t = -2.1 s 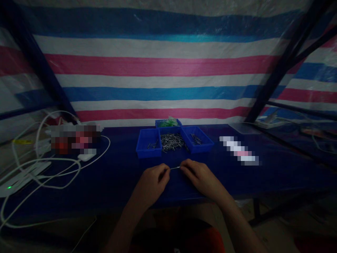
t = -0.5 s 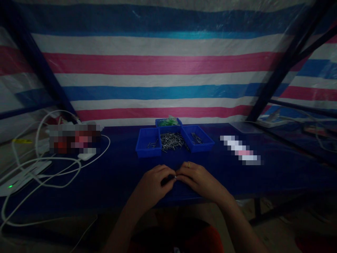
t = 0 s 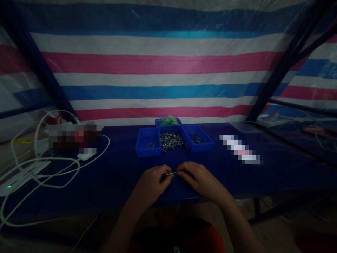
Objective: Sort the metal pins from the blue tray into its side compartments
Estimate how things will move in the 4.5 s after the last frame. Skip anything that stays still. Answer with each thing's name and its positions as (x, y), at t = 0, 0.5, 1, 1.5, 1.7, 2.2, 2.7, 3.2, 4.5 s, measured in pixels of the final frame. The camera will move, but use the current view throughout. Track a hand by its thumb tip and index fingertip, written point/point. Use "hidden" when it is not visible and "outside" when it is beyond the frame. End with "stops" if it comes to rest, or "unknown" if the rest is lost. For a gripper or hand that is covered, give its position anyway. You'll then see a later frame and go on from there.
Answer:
left hand: (172, 176)/(172, 176) (169, 170)/(169, 175) (172, 173)/(175, 173) (174, 178)/(176, 176) (172, 177)/(172, 177) (169, 173)/(170, 177) (167, 172)/(168, 175) (169, 170)/(168, 178) (169, 170)/(168, 178)
right hand: (180, 173)/(177, 174) (181, 169)/(179, 171) (181, 170)/(178, 173) (179, 175)/(175, 176) (179, 175)/(176, 174) (182, 168)/(179, 171) (182, 171)/(181, 172) (182, 167)/(184, 174) (181, 167)/(184, 175)

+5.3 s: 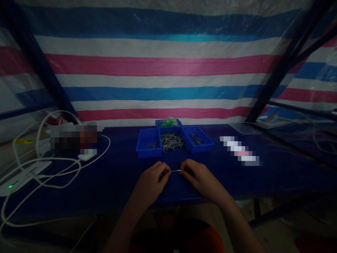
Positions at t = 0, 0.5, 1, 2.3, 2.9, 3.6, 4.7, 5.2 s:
thin metal pin: (175, 171) (175, 169) (176, 170) (175, 168) (197, 143) hidden hidden hidden
left hand: (168, 173)/(170, 175) (170, 172)/(170, 176) (170, 171)/(169, 179) (169, 170)/(169, 176) (169, 173)/(170, 172) (164, 164)/(165, 166) (168, 161)/(166, 160) (171, 162)/(170, 161)
right hand: (183, 172)/(182, 172) (182, 170)/(181, 172) (182, 168)/(183, 176) (182, 169)/(181, 174) (198, 147)/(197, 146) (178, 156)/(176, 156) (182, 160)/(179, 160) (181, 161)/(182, 162)

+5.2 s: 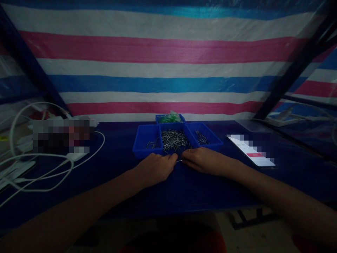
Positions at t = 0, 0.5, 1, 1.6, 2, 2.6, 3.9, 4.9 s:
left hand: (173, 164)/(171, 163) (178, 163)/(176, 162) (176, 166)/(175, 165) (179, 165)/(179, 163) (177, 166)/(175, 165) (174, 164)/(171, 166) (176, 161)/(172, 163) (177, 165)/(174, 165)
right hand: (185, 163)/(186, 164) (183, 163)/(186, 165) (183, 168)/(186, 166) (183, 165)/(184, 167) (183, 167)/(186, 166) (185, 163)/(186, 163) (186, 156)/(187, 157) (184, 167)/(184, 167)

